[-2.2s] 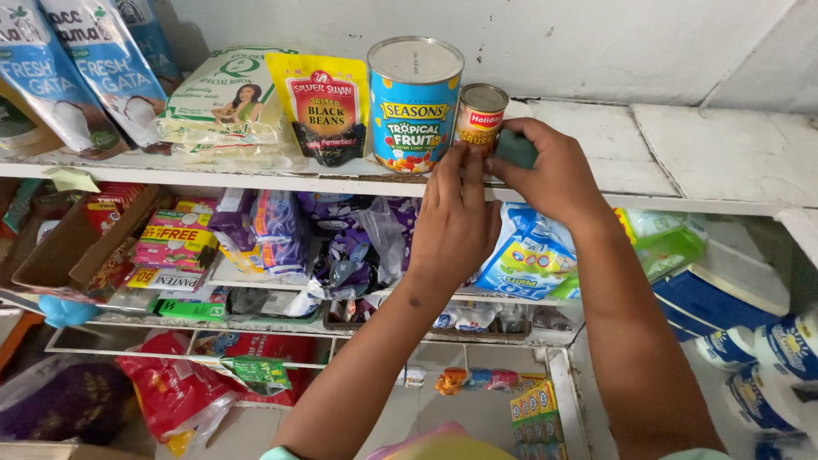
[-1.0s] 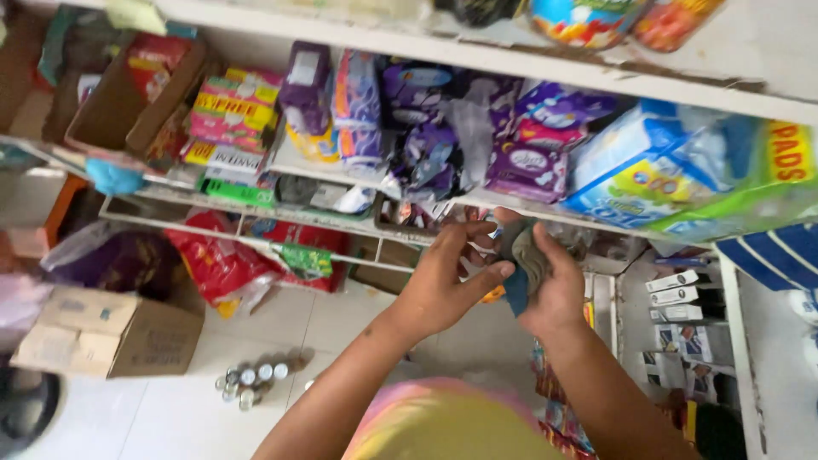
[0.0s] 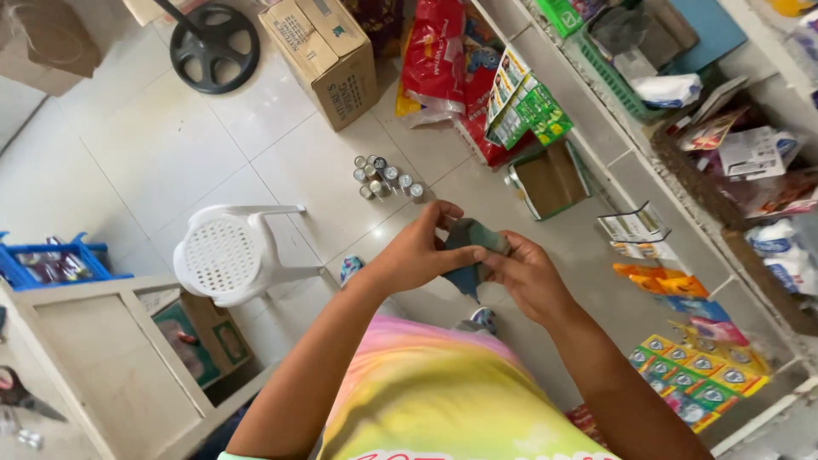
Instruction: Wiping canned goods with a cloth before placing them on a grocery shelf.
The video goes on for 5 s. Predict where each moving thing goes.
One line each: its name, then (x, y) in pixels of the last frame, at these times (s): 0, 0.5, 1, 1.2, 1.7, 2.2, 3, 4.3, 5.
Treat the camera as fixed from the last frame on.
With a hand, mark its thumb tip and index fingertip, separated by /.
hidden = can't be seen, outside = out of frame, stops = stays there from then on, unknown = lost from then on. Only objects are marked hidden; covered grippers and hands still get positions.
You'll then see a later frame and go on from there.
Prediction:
dark blue-green cloth: (469, 253) (418, 191) (417, 137) (428, 141) (417, 207) (418, 229) (392, 187) (406, 201) (385, 189)
orange Holiday sausage can: hidden hidden hidden hidden (408, 162) (408, 162) hidden (392, 155) (360, 166)
left hand: (477, 252)/(457, 214) (393, 184)/(398, 171) (410, 129)/(412, 125) (416, 141)/(428, 132) (410, 194)/(420, 188) (414, 223)/(416, 220) (386, 170)/(391, 165) (394, 164)/(398, 159) (354, 158)/(373, 152)
right hand: (490, 254)/(486, 248) (447, 194)/(454, 184) (422, 149)/(436, 144) (411, 159)/(435, 151) (432, 218)/(431, 213) (435, 229)/(427, 231) (394, 193)/(404, 195) (398, 204)/(411, 203) (378, 192)/(395, 194)

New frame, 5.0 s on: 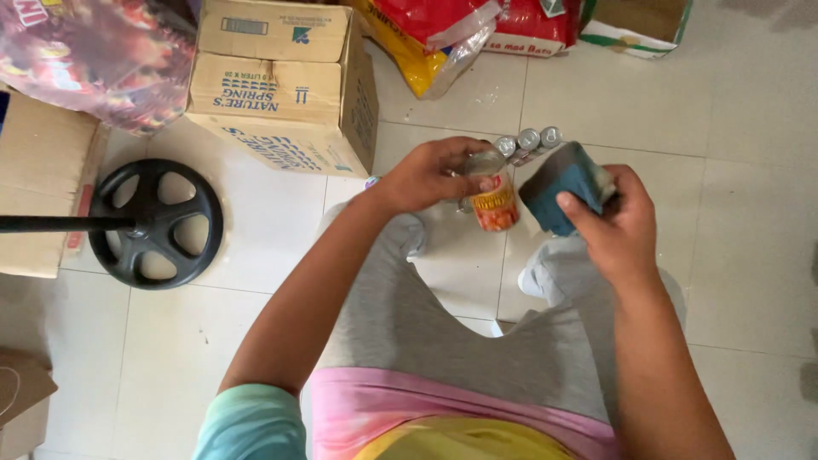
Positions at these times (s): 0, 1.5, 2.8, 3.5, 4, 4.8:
dark blue-green cloth: (564, 189) (595, 428) outside outside outside outside
orange Holiday sausage can: (492, 192) (568, 341) (708, 443) (655, 404) (641, 420) (640, 396)
left hand: (488, 184)/(491, 155) (548, 315)/(592, 327) (748, 393)/(766, 412) (679, 355)/(703, 380) (669, 359)/(704, 408) (664, 332)/(700, 369)
right hand: (561, 201)/(586, 181) (582, 417)/(621, 419) outside outside outside outside

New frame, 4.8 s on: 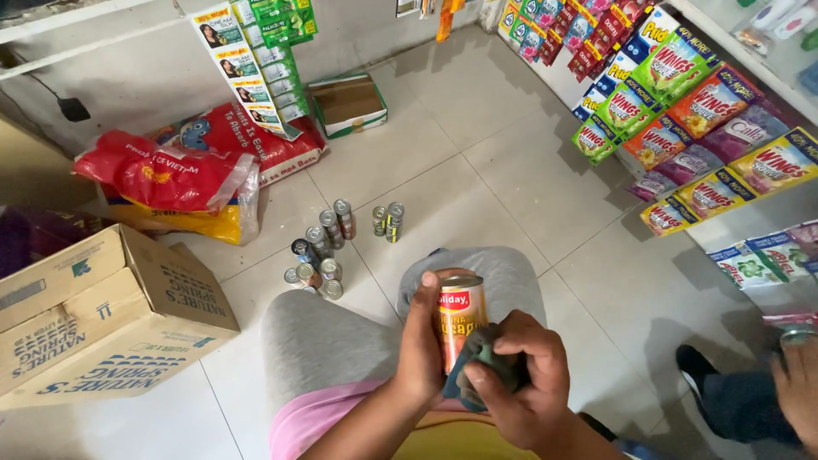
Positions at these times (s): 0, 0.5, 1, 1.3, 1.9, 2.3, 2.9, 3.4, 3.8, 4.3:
dark blue-green cloth: (482, 365) (496, 340) (511, 336) (470, 364) (473, 343) (498, 320) (478, 342) (470, 374) (498, 320) (476, 349)
orange Holiday sausage can: (463, 325) (478, 346) (486, 353) (452, 321) (460, 331) (481, 347) (466, 332) (459, 331) (484, 361) (457, 327)
left hand: (425, 276)/(469, 280) (451, 295)/(489, 301) (455, 301)/(483, 308) (417, 282)/(447, 286) (427, 286)/(458, 286) (446, 291)/(482, 291) (432, 276)/(478, 285) (426, 281)/(459, 290) (452, 299)/(483, 306) (414, 284)/(456, 285)
right hand: (473, 366)/(503, 345) (487, 337)/(523, 318) (506, 327)/(547, 298) (462, 364)/(488, 343) (460, 344)/(481, 321) (496, 311)/(515, 294) (475, 338)/(495, 317) (462, 373)/(484, 353) (497, 313)/(518, 294) (464, 349)/(484, 327)

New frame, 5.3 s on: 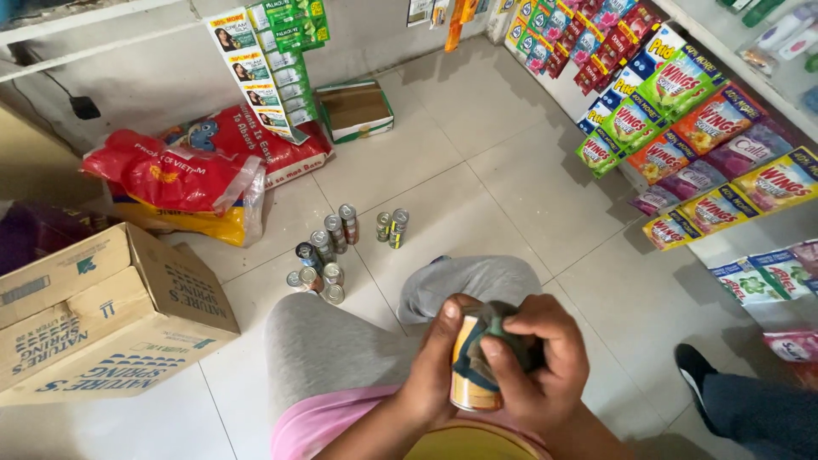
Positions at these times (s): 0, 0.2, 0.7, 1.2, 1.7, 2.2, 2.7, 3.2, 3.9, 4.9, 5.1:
dark blue-green cloth: (496, 345) (467, 375) (506, 333) (482, 353) (482, 366) (510, 349) (488, 379) (478, 385) (478, 376) (480, 387) (501, 367)
orange Holiday sausage can: (474, 364) (450, 336) (489, 368) (466, 334) (462, 333) (487, 372) (470, 349) (463, 345) (466, 344) (464, 341) (477, 342)
left hand: (445, 300)/(485, 314) (406, 282)/(451, 297) (454, 308)/(493, 314) (430, 290)/(485, 304) (423, 286)/(461, 304) (460, 311)/(492, 331) (434, 291)/(477, 318) (431, 291)/(460, 313) (431, 295)/(461, 317) (419, 288)/(466, 298) (433, 290)/(489, 304)
right hand: (489, 342)/(513, 324) (459, 375)/(480, 354) (501, 324)/(525, 306) (468, 351)/(488, 333) (474, 371)/(496, 351) (505, 343)/(529, 324) (478, 377)/(501, 359) (464, 400)/(488, 381) (466, 383)/(490, 369) (458, 395)/(483, 382) (485, 368)/(505, 353)

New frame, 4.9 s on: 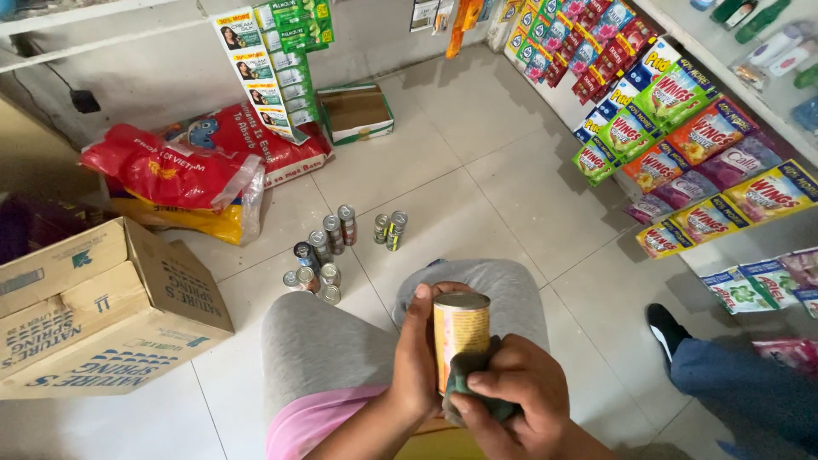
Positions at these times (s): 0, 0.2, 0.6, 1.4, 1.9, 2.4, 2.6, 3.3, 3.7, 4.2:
dark blue-green cloth: (478, 386) (499, 366) (498, 359) (504, 350) (495, 362) (493, 364) (478, 377) (476, 381) (493, 362) (470, 377)
orange Holiday sausage can: (461, 341) (475, 342) (469, 363) (477, 363) (477, 335) (470, 342) (460, 334) (459, 344) (466, 349) (459, 340)
left hand: (418, 289)/(464, 299) (431, 291)/(487, 305) (442, 301)/(478, 318) (451, 302)/(492, 319) (432, 289)/(495, 305) (435, 299)/(469, 308) (416, 286)/(458, 302) (415, 295)/(453, 307) (432, 296)/(476, 310) (426, 288)/(458, 300)
right hand: (456, 394)/(481, 380) (483, 367)/(504, 352) (487, 364)/(512, 345) (499, 352)/(527, 338) (479, 360)/(507, 344) (483, 369)/(509, 348) (464, 382)/(487, 368) (465, 385)/(492, 370) (476, 360)/(502, 343) (457, 384)/(480, 370)

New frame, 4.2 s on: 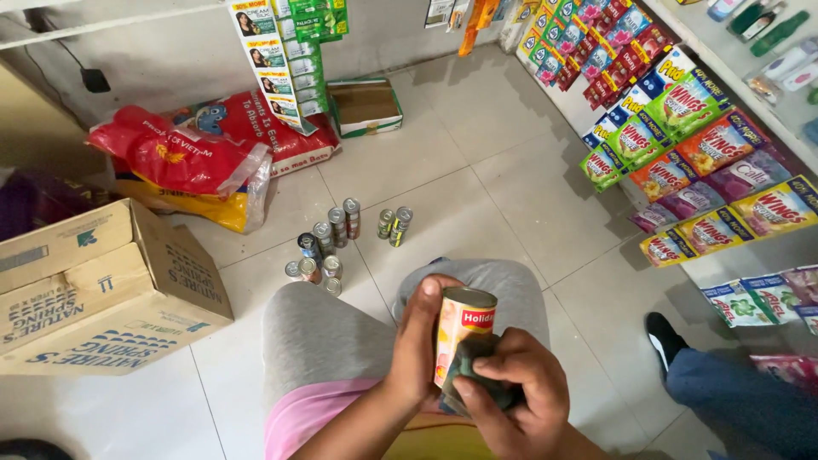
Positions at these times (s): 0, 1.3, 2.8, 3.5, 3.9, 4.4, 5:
dark blue-green cloth: (476, 373) (512, 338) (522, 342) (499, 360) (510, 347) (509, 358) (480, 387)
orange Holiday sausage can: (464, 336) (485, 368) (494, 369) (469, 336) (481, 362) (481, 359) (457, 335)
left hand: (434, 283)/(464, 296) (473, 314)/(493, 332) (470, 313)/(506, 332) (428, 288)/(487, 301) (464, 311)/(486, 327) (454, 297)/(485, 324) (423, 284)/(452, 300)
right hand: (461, 380)/(487, 367) (511, 339)/(542, 325) (512, 338)/(534, 322) (488, 359)/(507, 340) (504, 346)/(526, 334) (502, 355)/(521, 339) (468, 395)/(494, 371)

